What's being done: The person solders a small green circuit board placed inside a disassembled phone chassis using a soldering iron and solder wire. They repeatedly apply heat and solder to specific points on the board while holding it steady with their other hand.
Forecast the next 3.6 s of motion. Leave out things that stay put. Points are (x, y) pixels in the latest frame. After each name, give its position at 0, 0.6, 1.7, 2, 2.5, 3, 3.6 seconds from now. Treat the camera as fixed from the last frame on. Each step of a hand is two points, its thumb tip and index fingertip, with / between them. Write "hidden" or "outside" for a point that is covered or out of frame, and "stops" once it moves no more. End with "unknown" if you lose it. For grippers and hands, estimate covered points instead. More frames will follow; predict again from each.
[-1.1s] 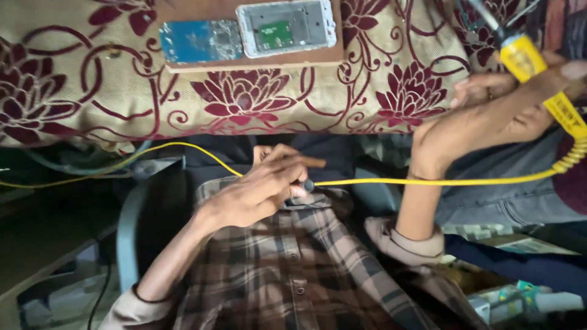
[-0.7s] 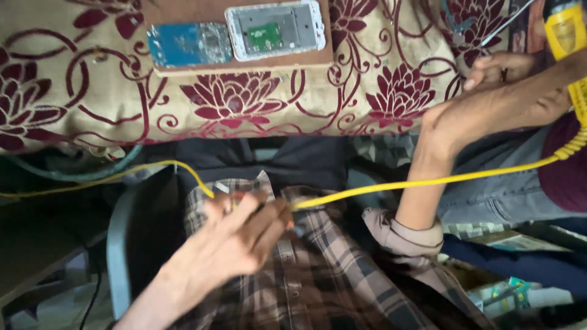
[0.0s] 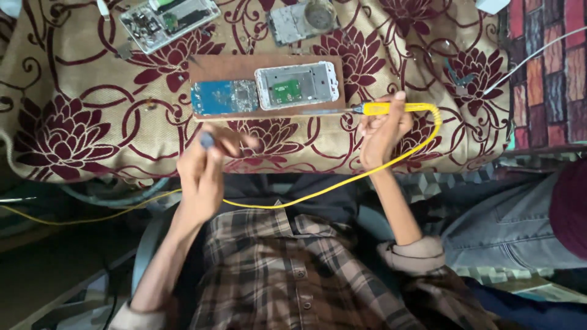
yellow soldering iron: (369, 109) (384, 101) (376, 101) (368, 103) (349, 113) (351, 117) (356, 118)
orange screwdriver with gray cap: (208, 143) (277, 84) (260, 62) (258, 67) (238, 90) (246, 96) (253, 100)
left hand: (217, 143)/(228, 148) (281, 89)/(292, 87) (262, 66)/(273, 59) (262, 68)/(273, 64) (244, 86)/(251, 90) (245, 96)/(256, 97) (251, 100)/(265, 99)
right hand: (406, 98)/(382, 103) (419, 105)/(396, 101) (411, 103)/(388, 99) (404, 102)/(381, 100) (378, 109)/(362, 107) (380, 113)/(365, 113) (388, 114)/(373, 114)

